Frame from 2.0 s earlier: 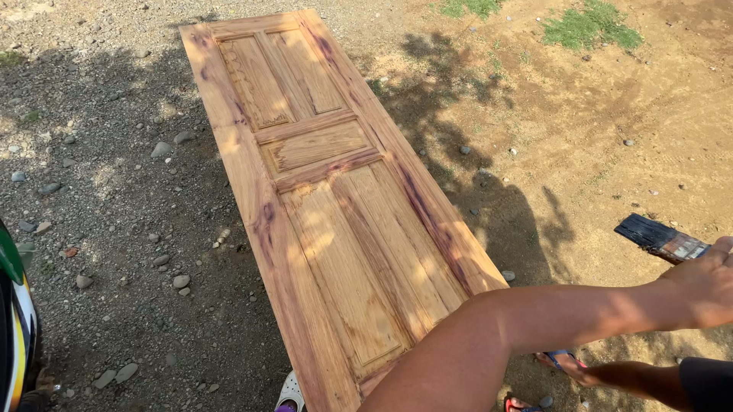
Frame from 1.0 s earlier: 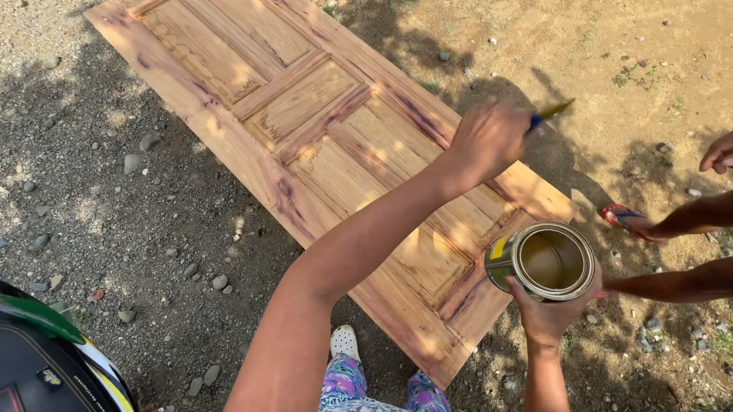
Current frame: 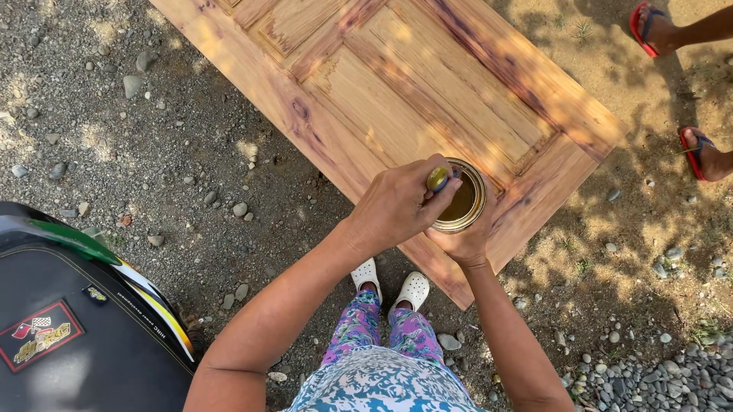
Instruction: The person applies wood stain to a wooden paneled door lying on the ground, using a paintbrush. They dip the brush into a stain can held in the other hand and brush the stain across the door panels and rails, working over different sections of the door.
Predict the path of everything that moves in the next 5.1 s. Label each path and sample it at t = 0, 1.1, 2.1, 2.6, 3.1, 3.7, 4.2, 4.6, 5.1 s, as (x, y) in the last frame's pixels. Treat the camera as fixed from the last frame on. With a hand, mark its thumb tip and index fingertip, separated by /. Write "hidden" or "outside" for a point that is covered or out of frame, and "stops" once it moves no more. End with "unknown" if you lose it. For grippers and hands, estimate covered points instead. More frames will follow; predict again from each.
blue-handled paintbrush: (447, 183) (463, 189) (448, 181) (458, 176) (447, 156) (413, 96) (433, 93) (369, 40) (357, 16)
green and yellow stain can: (455, 196) (469, 204) (491, 203) (501, 204) (482, 208) (456, 189) (451, 202) (456, 212) (454, 216)
left hand: (459, 185)/(443, 183) (476, 190)/(465, 189) (444, 165)/(442, 174) (453, 158)/(451, 166) (442, 135)/(441, 142) (408, 81)/(406, 88) (434, 85)/(434, 90) (370, 30)/(368, 34) (364, 19)/(359, 14)
right hand: (424, 225)/(482, 178) (437, 233)/(492, 183) (457, 223)/(521, 187) (467, 220)/(531, 193) (447, 213)/(504, 211) (424, 193)/(485, 193) (427, 201)/(477, 211) (432, 210)/(480, 222) (428, 213)/(476, 227)

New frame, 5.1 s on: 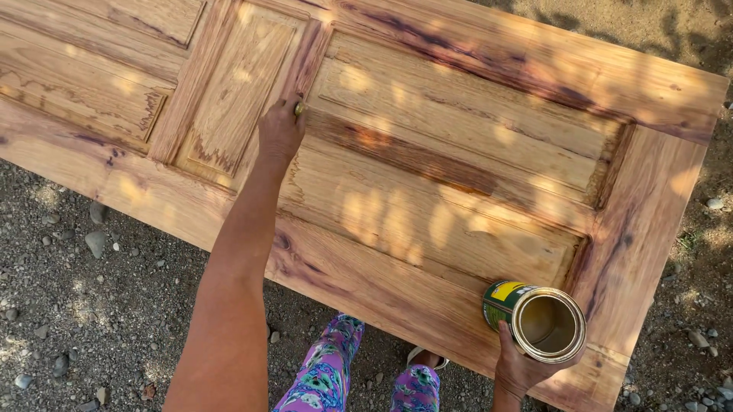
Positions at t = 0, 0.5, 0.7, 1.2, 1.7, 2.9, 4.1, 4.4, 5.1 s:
blue-handled paintbrush: (298, 109) (349, 121) (304, 105) (520, 178) (528, 178) (544, 233) (480, 201) (409, 175) (282, 142)
green and yellow stain can: (538, 320) (542, 325) (546, 327) (586, 352) (607, 367) (603, 367) (596, 365) (566, 346) (474, 306)
left hand: (308, 107)/(298, 105) (347, 109)/(342, 117) (312, 97)/(306, 96) (530, 188)/(533, 182) (530, 170)/(521, 175) (529, 246)/(541, 237) (468, 211)/(483, 209) (397, 187)/(411, 180) (290, 160)/(291, 147)
right hand: (501, 323)/(580, 333) (504, 325)/(580, 338) (507, 326)/(589, 339) (541, 348)/(636, 371) (563, 369)/(659, 387) (559, 370)/(656, 386) (550, 366)/(647, 381) (525, 350)/(615, 360) (441, 321)/(513, 306)

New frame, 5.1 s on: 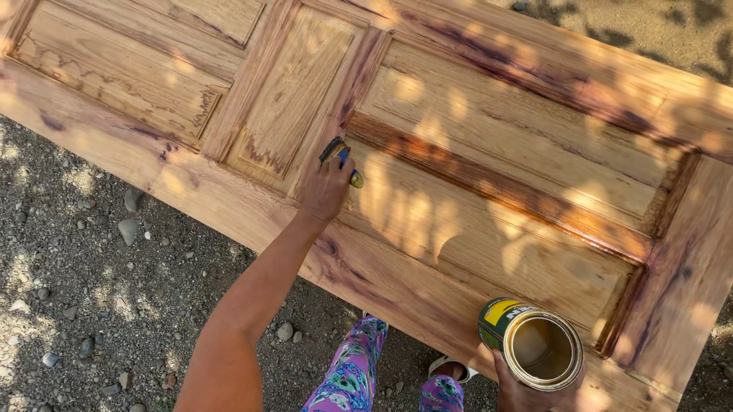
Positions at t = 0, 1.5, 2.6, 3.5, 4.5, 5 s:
blue-handled paintbrush: (342, 158) (346, 139) (359, 147) (354, 137) (346, 151) (448, 207)
green and yellow stain can: (534, 343) (538, 329) (535, 329) (543, 330) (536, 331) (535, 331)
left hand: (348, 175)/(351, 164) (352, 148)/(348, 142) (372, 159)/(368, 151) (366, 150)/(365, 138) (351, 164)/(350, 154) (437, 229)/(451, 215)
right hand: (495, 355)/(580, 350) (498, 339)/(581, 332) (496, 336)/(585, 334) (504, 340)/(525, 323) (497, 342)/(583, 335) (496, 344)/(578, 332)

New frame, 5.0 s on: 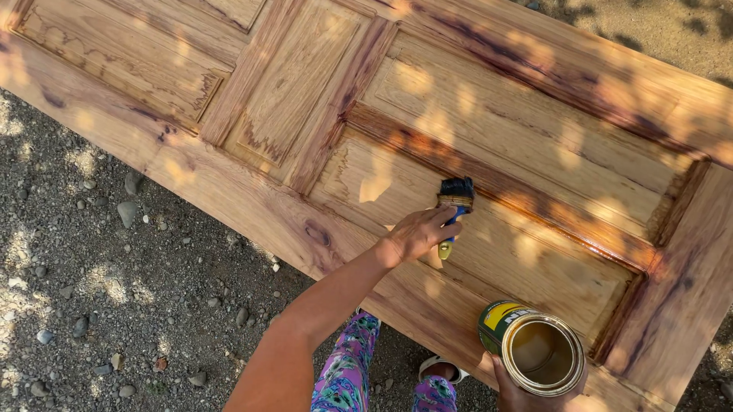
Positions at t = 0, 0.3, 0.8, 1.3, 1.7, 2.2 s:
blue-handled paintbrush: (452, 214) (463, 189) (387, 148) (469, 191) (332, 128) (336, 179)
left hand: (440, 235)/(456, 222) (458, 196)/(460, 191) (401, 154)/(403, 151) (472, 184)/(467, 188) (339, 126)/(334, 126) (339, 198)/(342, 185)

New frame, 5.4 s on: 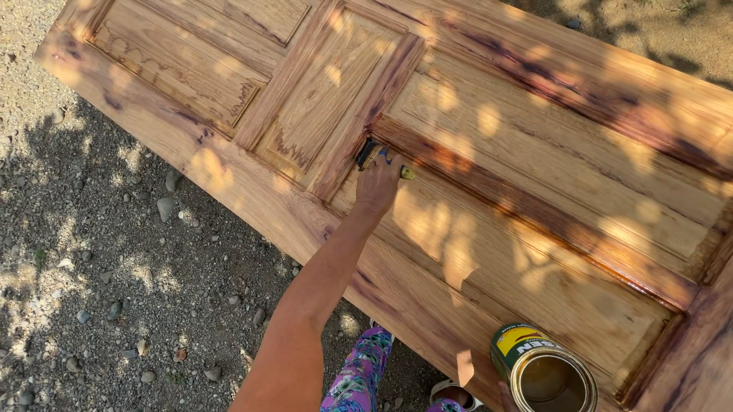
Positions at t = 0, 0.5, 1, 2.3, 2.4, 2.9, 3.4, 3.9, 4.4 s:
blue-handled paintbrush: (383, 160) (364, 174) (344, 194) (560, 377) (557, 373) (567, 387) (542, 360) (547, 361) (554, 373)
left hand: (388, 171)/(390, 164) (371, 187)/(373, 177) (348, 191)/(345, 179) (561, 392)/(563, 371) (559, 386)/(560, 366) (561, 403)/(564, 386) (544, 372)/(542, 357) (546, 370)/(545, 357) (550, 388)/(553, 374)

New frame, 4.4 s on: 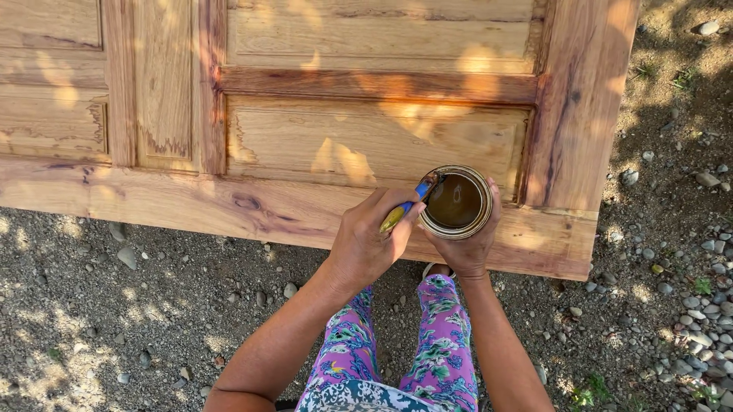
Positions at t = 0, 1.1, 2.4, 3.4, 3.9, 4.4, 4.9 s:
blue-handled paintbrush: (417, 196) (439, 157) (489, 109) (478, 100) (476, 117) (475, 152) (514, 152)
green and yellow stain can: (455, 201) (538, 208) (587, 225) stops
left hand: (421, 210)/(414, 197) (430, 149)/(427, 146) (489, 112)/(485, 109) (473, 91)/(470, 91) (476, 110)/(473, 113) (482, 144)/(477, 143) (519, 155)/(515, 145)
right hand: (420, 223)/(493, 187) (493, 226)/(580, 209) (543, 240)/(634, 232) (544, 237)/(635, 230) (542, 237)/(629, 231) stops

